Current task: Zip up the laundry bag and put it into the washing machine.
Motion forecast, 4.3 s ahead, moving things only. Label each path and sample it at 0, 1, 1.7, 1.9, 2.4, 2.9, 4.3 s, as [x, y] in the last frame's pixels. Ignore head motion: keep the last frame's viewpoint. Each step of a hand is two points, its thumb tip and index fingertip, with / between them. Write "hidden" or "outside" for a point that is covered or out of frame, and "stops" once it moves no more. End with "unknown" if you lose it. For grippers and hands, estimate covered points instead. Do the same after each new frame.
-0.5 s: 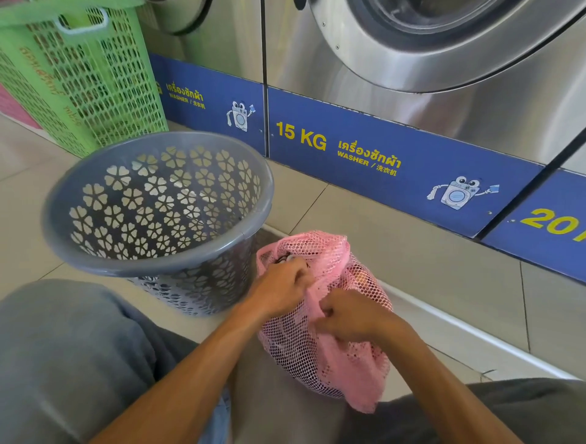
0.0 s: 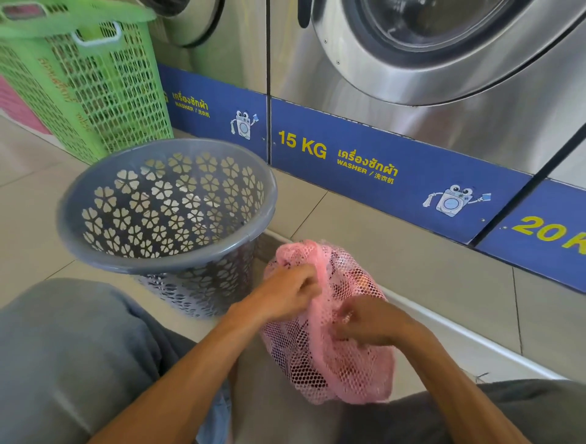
pink mesh laundry bag: [328, 320] [330, 332] [330, 332] [329, 339] [330, 345] [329, 332] [324, 324]
left hand: [321, 285]/[316, 293] [312, 290]/[303, 298] [295, 276]/[291, 287] [271, 252]/[269, 261] [260, 252]/[262, 262] [332, 332]/[328, 291] [315, 309]/[314, 303]
right hand: [331, 329]/[334, 323] [301, 314]/[307, 306] [302, 345]/[314, 349] [316, 373]/[324, 373] [322, 389]/[330, 389] [324, 300]/[323, 309] [329, 346]/[341, 296]

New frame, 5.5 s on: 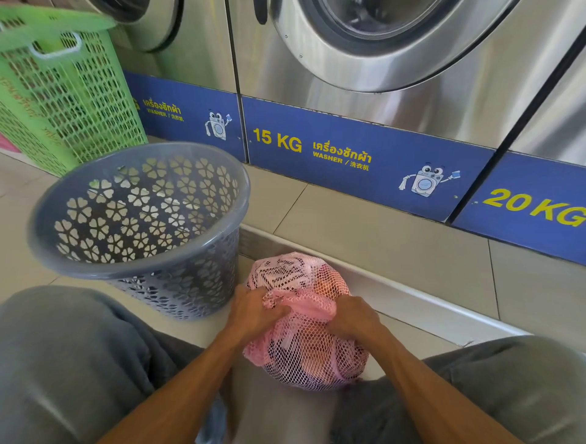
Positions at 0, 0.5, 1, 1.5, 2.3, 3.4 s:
pink mesh laundry bag: [305, 320] [304, 322] [305, 318] [306, 320] [353, 225] [369, 202]
left hand: [290, 307]/[275, 302] [286, 311]/[281, 307] [288, 305]/[267, 286] [288, 291]/[274, 275] [330, 147]/[333, 152] [364, 217]/[324, 198]
right hand: [327, 324]/[334, 313] [321, 325]/[327, 314] [322, 313]/[324, 310] [324, 314]/[321, 305] [404, 182]/[394, 178] [382, 240]/[413, 198]

